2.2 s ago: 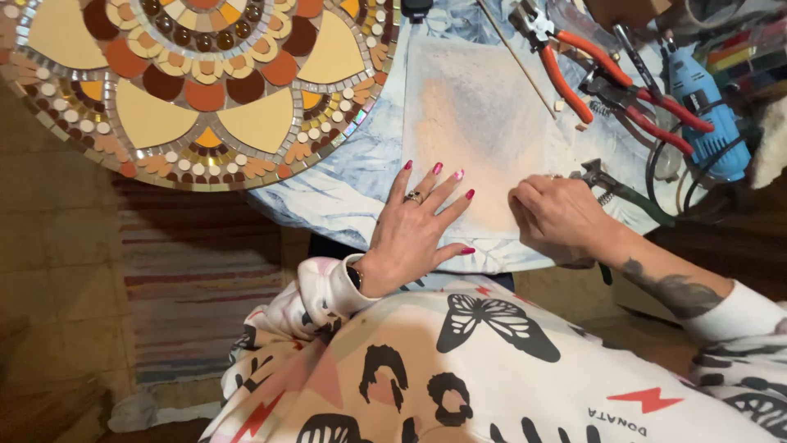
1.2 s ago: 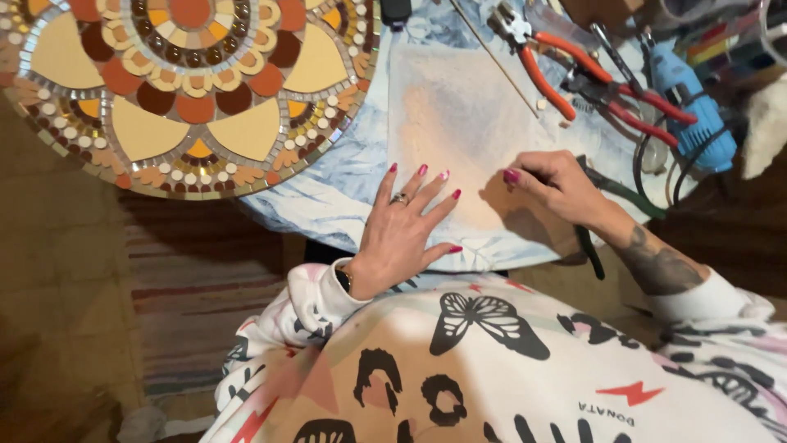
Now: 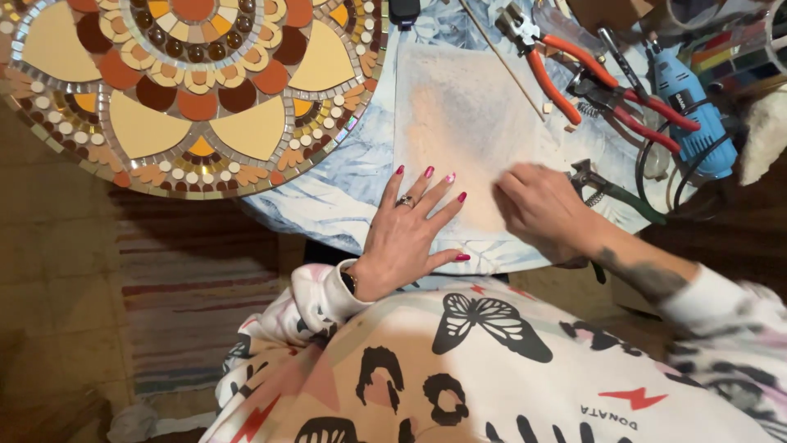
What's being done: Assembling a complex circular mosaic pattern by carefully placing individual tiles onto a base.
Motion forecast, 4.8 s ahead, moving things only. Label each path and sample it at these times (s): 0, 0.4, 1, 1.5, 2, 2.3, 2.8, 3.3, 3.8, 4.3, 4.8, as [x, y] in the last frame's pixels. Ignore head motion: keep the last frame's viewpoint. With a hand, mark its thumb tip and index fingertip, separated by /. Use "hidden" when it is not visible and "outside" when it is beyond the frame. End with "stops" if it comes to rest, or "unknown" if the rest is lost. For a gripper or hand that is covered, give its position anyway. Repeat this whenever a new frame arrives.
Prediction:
left hand: [461, 257]/[459, 200] [460, 258]/[461, 201] [461, 257]/[459, 201] [460, 255]/[458, 199] [473, 207]/[487, 175] [474, 206]/[484, 182] [466, 222]/[465, 181] [449, 236]/[451, 193] [449, 239]/[449, 191] [456, 244]/[452, 190] [455, 249]/[450, 193]
right hand: [499, 193]/[506, 194] [427, 98]/[441, 102] [464, 163]/[470, 162] [516, 205]/[515, 196] [493, 183]/[486, 193] [490, 185]/[485, 196] [501, 201]/[501, 192] [424, 107]/[437, 110] [447, 155]/[454, 154] [508, 196]/[512, 194] [443, 148]/[449, 147]

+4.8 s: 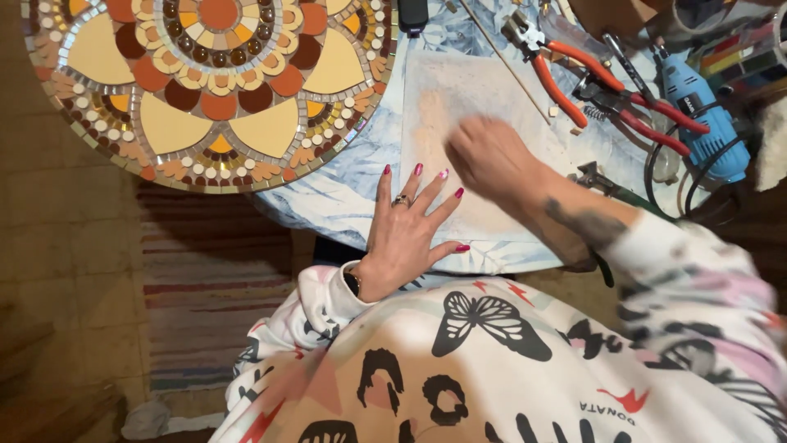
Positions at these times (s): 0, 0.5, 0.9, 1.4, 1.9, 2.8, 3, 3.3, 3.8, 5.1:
left hand: [463, 250]/[457, 195] [461, 252]/[461, 196] [459, 246]/[458, 194] [473, 207]/[484, 172] [475, 205]/[482, 174] [465, 241]/[461, 193] [467, 243]/[461, 192] [465, 244]/[463, 197] [465, 244]/[461, 194] [467, 253]/[462, 194]
right hand: [451, 151]/[456, 150] [437, 126]/[445, 122] [532, 202]/[532, 196] [485, 188]/[475, 192] [485, 188]/[476, 191] [495, 183]/[502, 180] [501, 188]/[505, 187] [441, 99]/[450, 101] [456, 159]/[461, 158] [535, 183]/[528, 176]

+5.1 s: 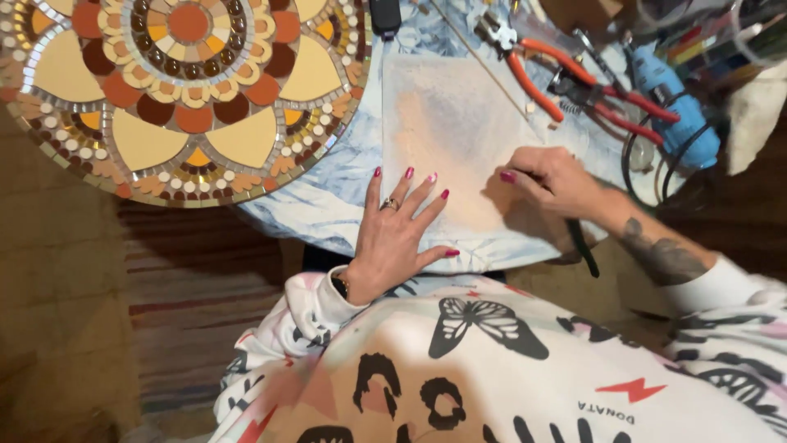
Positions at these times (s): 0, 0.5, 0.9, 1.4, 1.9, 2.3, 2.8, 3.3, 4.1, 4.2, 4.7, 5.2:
left hand: [451, 252]/[443, 194] [454, 252]/[446, 195] [452, 255]/[445, 198] [451, 256]/[444, 198] [452, 254]/[444, 197] [470, 216]/[470, 177] [469, 214]/[475, 179] [452, 243]/[451, 196] [461, 254]/[450, 194] [461, 255]/[452, 192] [460, 214]/[454, 167] [460, 208]/[472, 174]
right hand: [515, 180]/[507, 173] [494, 187]/[498, 182] [415, 106]/[428, 105] [436, 145]/[443, 142] [517, 207]/[516, 204] [495, 193]/[501, 195] [484, 190]/[487, 195] [415, 124]/[425, 124] [416, 107]/[425, 106] [434, 135]/[444, 134] [487, 198]/[491, 195] [474, 191]/[466, 195]

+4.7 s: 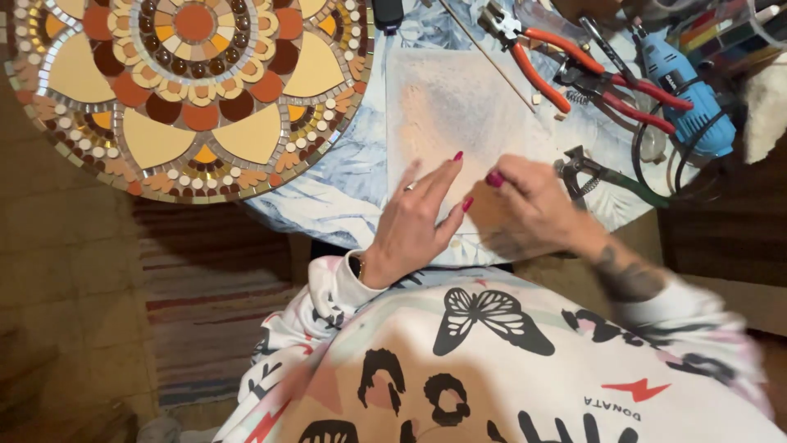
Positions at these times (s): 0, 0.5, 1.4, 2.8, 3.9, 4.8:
small peach mosaic tile: hidden [478, 176] hidden hidden [459, 186] [461, 194]
left hand: [462, 207]/[457, 160] [463, 201]/[475, 167] [459, 232]/[455, 185] [451, 207]/[466, 188] [441, 202]/[459, 181] [445, 205]/[461, 191]
right hand: [491, 191]/[495, 189] [477, 184]/[470, 188] [493, 171]/[486, 158] [460, 199]/[446, 199] [463, 195]/[441, 208] [471, 201]/[442, 209]

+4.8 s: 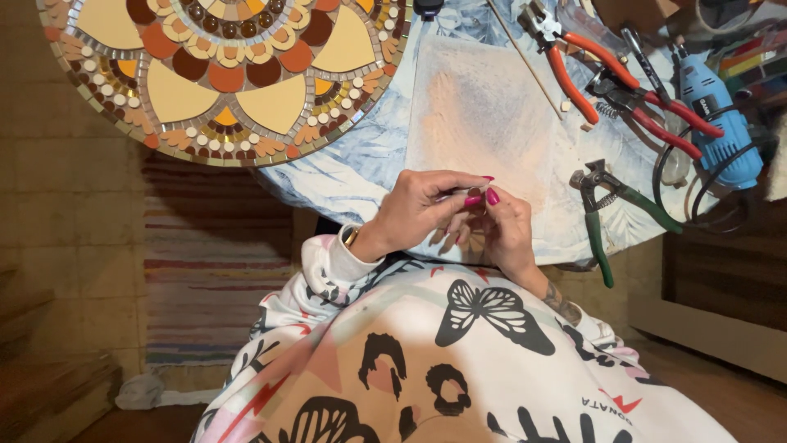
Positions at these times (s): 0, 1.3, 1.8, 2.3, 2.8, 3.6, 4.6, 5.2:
small peach mosaic tile: [484, 188] hidden hidden hidden hidden [486, 165] hidden hidden
left hand: [468, 197]/[485, 184] [454, 220]/[458, 184] [458, 226]/[459, 181] [465, 237]/[461, 180] [462, 236]/[460, 179] [475, 187]/[487, 154] [462, 219]/[462, 175] [464, 219]/[462, 175]
right hand: [494, 196]/[462, 201] [456, 67]/[473, 68] [472, 124]/[487, 129] [503, 162]/[512, 159] [511, 154]/[519, 145] [487, 176]/[465, 180] [499, 159]/[508, 162] [506, 165]/[519, 166]

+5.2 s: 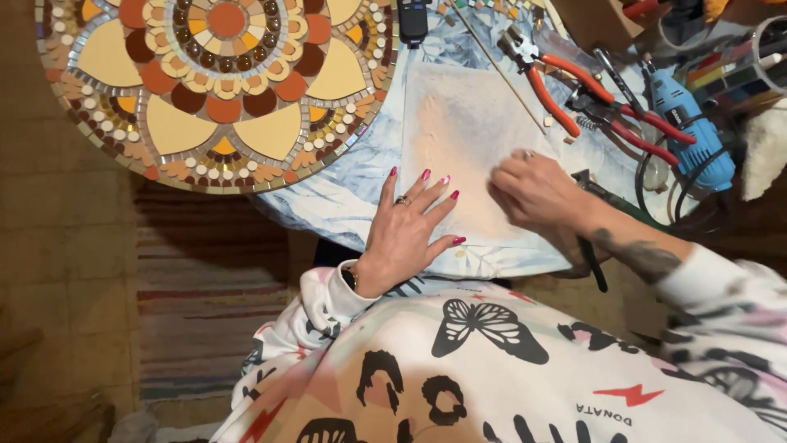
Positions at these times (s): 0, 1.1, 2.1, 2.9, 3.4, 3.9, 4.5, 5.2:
left hand: [456, 240]/[452, 199] [441, 214]/[449, 181] [433, 208]/[441, 178] [441, 219]/[447, 181] [438, 245]/[436, 207] [436, 247]/[433, 205] [437, 247]/[435, 204] [447, 215]/[459, 183]
right hand: [492, 188]/[504, 188] [448, 196]/[437, 203] [449, 188]/[432, 192] [456, 192]/[448, 202] [443, 153]/[457, 156] [489, 186]/[498, 186] [462, 160]/[469, 157] [460, 192]/[450, 197]

